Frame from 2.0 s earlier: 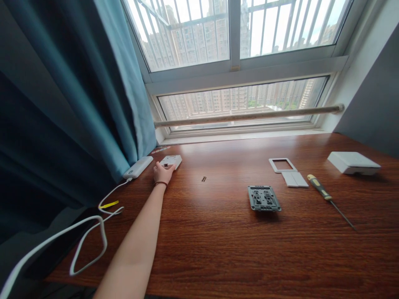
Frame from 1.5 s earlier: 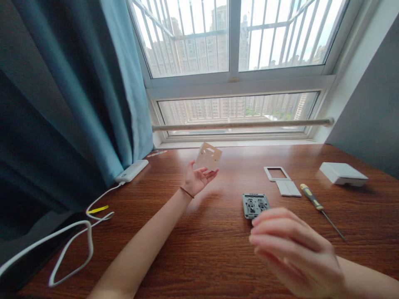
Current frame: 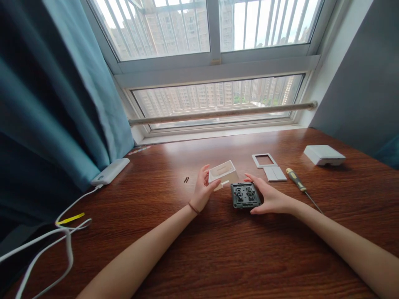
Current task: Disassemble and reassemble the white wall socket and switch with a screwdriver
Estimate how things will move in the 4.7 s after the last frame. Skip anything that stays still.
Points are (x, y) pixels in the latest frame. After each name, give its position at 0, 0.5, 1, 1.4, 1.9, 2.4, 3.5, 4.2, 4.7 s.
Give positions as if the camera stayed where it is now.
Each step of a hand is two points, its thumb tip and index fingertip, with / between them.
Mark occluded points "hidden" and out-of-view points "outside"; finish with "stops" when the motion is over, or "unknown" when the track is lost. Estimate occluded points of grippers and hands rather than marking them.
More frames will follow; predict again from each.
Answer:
white plastic switch back box: (223, 175) (235, 189) (243, 201) (245, 203) (245, 202) (246, 203) (246, 204) stops
dark grey switch mechanism: (245, 194) (263, 164) (250, 183) (244, 192) (245, 195) (245, 196) (246, 197) stops
left hand: (221, 181)/(211, 167) (233, 203)/(224, 174) (241, 219)/(232, 178) (242, 221)/(231, 176) (240, 215)/(236, 182) (242, 216)/(237, 184) (241, 214)/(238, 184) (244, 221)/(239, 185) (183, 175)/(183, 175)
right hand: (254, 215)/(246, 175) (264, 173)/(271, 153) (254, 200)/(256, 164) (251, 210)/(250, 170) (251, 213)/(248, 173) (256, 218)/(246, 172) (265, 214)/(248, 173) (268, 216)/(248, 176) (292, 176)/(303, 175)

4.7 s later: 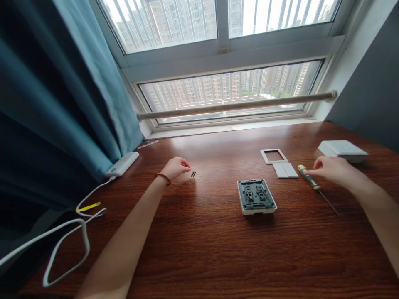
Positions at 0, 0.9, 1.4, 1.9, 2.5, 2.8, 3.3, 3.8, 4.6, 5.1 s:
yellow and grey screwdriver: (315, 186) (317, 183) (297, 160) (274, 146) (265, 153) (264, 154) (264, 161) (263, 162) (260, 163) (258, 163)
small dark screw: (193, 174) (192, 173) (230, 172) (240, 178) (240, 180) (240, 181) (245, 186) (246, 188) (247, 190) hidden
left hand: (190, 169)/(190, 169) (191, 173)/(189, 175) (229, 173)/(228, 170) (240, 179)/(239, 179) (241, 183)/(241, 185) (242, 184)/(241, 185) (245, 189)/(246, 189) (246, 191)/(246, 191) (247, 194)/(246, 192) (247, 194)/(246, 192)
right hand: (304, 172)/(316, 171) (309, 177)/(319, 178) (301, 159)/(298, 156) (269, 142)/(270, 144) (262, 152)/(263, 154) (262, 153)/(264, 155) (258, 170)/(263, 171) (256, 170)/(261, 171) (253, 169)/(257, 169) (259, 167)/(253, 146)

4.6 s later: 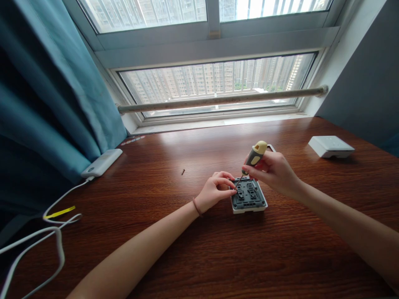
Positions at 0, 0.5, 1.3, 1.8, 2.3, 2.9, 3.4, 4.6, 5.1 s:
left hand: (237, 193)/(236, 191) (238, 193)/(237, 191) (241, 207)/(238, 180) (242, 219)/(240, 179) (244, 217)/(241, 179) stops
right hand: (243, 168)/(247, 168) (249, 166)/(244, 143) (249, 170)/(250, 143) (248, 169)/(250, 150) (246, 171)/(255, 157) (242, 161)/(250, 152) (247, 172)/(240, 149) (251, 171)/(240, 150) (244, 170)/(244, 152)

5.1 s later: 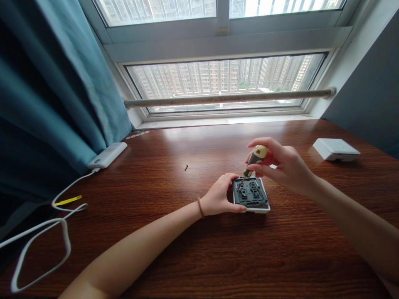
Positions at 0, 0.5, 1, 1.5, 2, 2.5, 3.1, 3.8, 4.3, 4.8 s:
yellow and grey screwdriver: (249, 169) (250, 168) (250, 168) (252, 168) (255, 165) (256, 164) (258, 169) (261, 181) (260, 177) (259, 181)
left hand: (247, 211)/(244, 177) (245, 215)/(243, 177) (242, 215)/(245, 178) (250, 216)/(246, 180) (250, 216)/(245, 179) (249, 216)/(245, 180) (249, 214)/(244, 179) (249, 209)/(239, 177) (248, 211)/(234, 173) (249, 212)/(238, 176)
right hand: (249, 168)/(250, 150) (249, 165)/(251, 147) (248, 164)/(256, 152) (252, 173)/(247, 152) (242, 166)/(240, 173) (242, 170)/(246, 175) (244, 175)/(249, 170) (258, 205)/(237, 167) (259, 199)/(238, 168) (256, 203)/(235, 167)

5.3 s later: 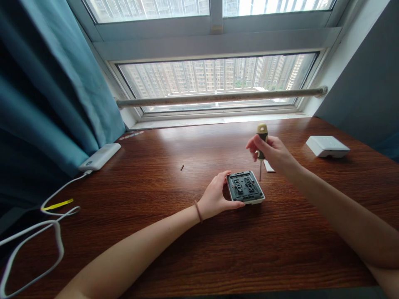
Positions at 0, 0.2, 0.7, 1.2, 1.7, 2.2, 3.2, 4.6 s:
yellow and grey screwdriver: (261, 154) (255, 157) (248, 161) (244, 162) (247, 166) (245, 162) (247, 163) (248, 165)
right hand: (252, 139)/(248, 152) (249, 144)/(250, 155) (241, 157)/(245, 160) (243, 169)/(242, 128) (242, 162)/(251, 148) (253, 158)/(243, 138) (248, 154)/(243, 138) (247, 154)/(251, 146)

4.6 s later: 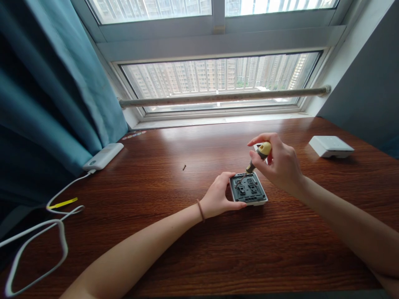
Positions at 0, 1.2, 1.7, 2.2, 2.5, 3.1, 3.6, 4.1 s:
right hand: (250, 153)/(254, 146) (260, 160)/(248, 144) (258, 159)/(245, 141) (254, 150)/(253, 146) (259, 158)/(248, 141) (250, 156)/(251, 153) (253, 163)/(251, 149) (256, 146)/(272, 152)

